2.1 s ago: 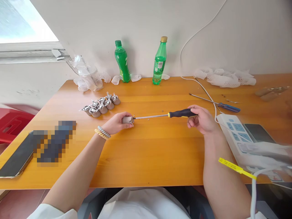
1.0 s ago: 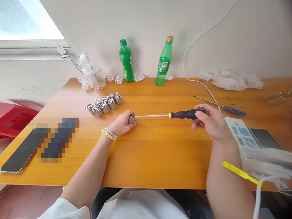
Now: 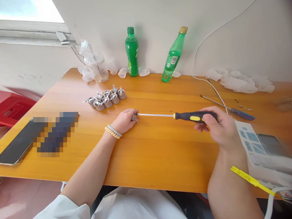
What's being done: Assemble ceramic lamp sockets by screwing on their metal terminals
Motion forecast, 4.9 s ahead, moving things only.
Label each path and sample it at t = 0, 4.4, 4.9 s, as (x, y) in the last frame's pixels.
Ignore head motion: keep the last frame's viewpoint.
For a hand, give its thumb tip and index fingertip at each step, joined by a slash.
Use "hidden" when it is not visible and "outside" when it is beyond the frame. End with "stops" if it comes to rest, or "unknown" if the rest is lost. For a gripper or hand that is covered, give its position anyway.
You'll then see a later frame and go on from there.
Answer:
left hand: (135, 119)/(138, 114) (130, 114)/(133, 114) (130, 114)/(133, 114)

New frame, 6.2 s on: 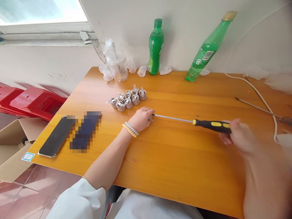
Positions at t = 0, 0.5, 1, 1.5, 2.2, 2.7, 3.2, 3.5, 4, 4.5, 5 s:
left hand: (148, 118)/(154, 113) (146, 118)/(152, 113) (146, 119)/(152, 113) (146, 119)/(152, 112) (147, 120)/(151, 113) (147, 121)/(151, 114) (147, 120)/(152, 114) (147, 120)/(152, 114) (152, 124)/(155, 118) stops
right hand: (231, 118)/(222, 133) (225, 117)/(217, 131) (234, 115)/(219, 129) (223, 119)/(222, 128) (227, 120)/(221, 132) (227, 122)/(220, 129) (226, 123)/(222, 125) (229, 120)/(214, 128) (237, 119)/(227, 125) (245, 118)/(230, 130) (239, 120)/(229, 127)

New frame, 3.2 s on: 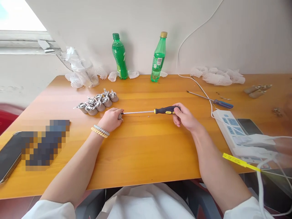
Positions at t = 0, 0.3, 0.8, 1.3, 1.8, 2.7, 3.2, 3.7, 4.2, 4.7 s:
black and yellow screwdriver: (155, 111) (154, 114) (158, 112) stops
left hand: (120, 119)/(124, 113) (119, 119)/(124, 113) (123, 121)/(126, 116) (125, 122)/(128, 117) (124, 122)/(127, 117) stops
right hand: (175, 108)/(175, 110) (176, 105)/(171, 114) (180, 103)/(177, 109) (184, 101)/(180, 113) (181, 103)/(179, 111) (182, 108)/(179, 105) (182, 106)/(177, 106) (180, 105)/(175, 108) (181, 102)/(175, 110) (181, 103)/(175, 113)

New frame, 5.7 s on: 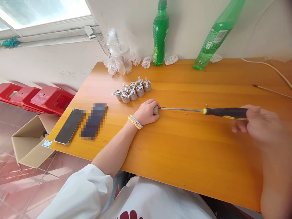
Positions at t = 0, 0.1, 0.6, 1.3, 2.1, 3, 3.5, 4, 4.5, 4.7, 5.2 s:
black and yellow screwdriver: (206, 111) (205, 112) (207, 112) (224, 107) (222, 110) (215, 109) (212, 109) (207, 108) stops
left hand: (156, 114)/(159, 109) (156, 114)/(159, 109) (155, 115)/(159, 110) (162, 114)/(160, 107) (163, 117)/(167, 108) (157, 111)/(162, 104) (155, 111)/(161, 102) stops
right hand: (250, 105)/(238, 116) (260, 103)/(234, 117) (253, 107)/(235, 111) (265, 108)/(266, 102) (266, 107)/(265, 104) (279, 116)/(272, 104) (269, 110)/(259, 102) (255, 111)/(248, 104) (253, 113)/(246, 106) (262, 108)/(243, 116) (253, 109)/(242, 113)

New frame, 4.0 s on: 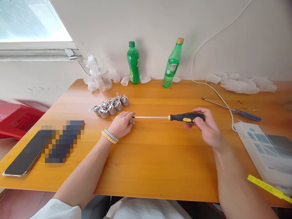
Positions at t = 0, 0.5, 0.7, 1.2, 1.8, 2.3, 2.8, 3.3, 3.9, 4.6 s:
right hand: (196, 117)/(193, 112) (195, 118)/(192, 114) (199, 115)/(193, 121) (195, 116)/(192, 119) (196, 116)/(192, 116) (200, 115)/(195, 114) (201, 119)/(198, 113) (198, 117)/(195, 115) (193, 115)/(193, 122) (192, 116)/(191, 116)

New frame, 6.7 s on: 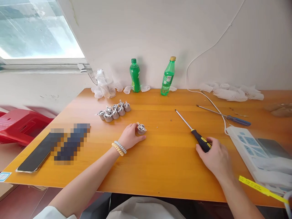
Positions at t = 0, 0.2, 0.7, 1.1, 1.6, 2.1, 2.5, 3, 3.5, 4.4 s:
ceramic lamp socket: (141, 129) (141, 130) (141, 130) (142, 129) (148, 127) (147, 134) (149, 134) (151, 135) (150, 138) (148, 133)
small metal screw: (158, 128) (158, 128) (156, 129) (154, 129) (152, 130) (149, 136) (151, 134) (154, 133) hidden hidden
left hand: (144, 136)/(139, 129) (138, 136)/(133, 127) (139, 135)/(133, 125) (144, 134)/(146, 127) (147, 122)/(147, 124) (149, 124)/(151, 135) (155, 141)/(150, 130) (155, 144)/(154, 131) (152, 144)/(153, 135) (150, 140)/(152, 130)
right hand: (198, 144)/(207, 138) (193, 141)/(199, 134) (159, 128)/(157, 128) (158, 127)/(157, 129) (154, 130)/(152, 131) (151, 136)/(150, 139) (154, 133)/(152, 135) (156, 134)/(154, 136) (154, 139)/(152, 142) (167, 128)/(165, 128)

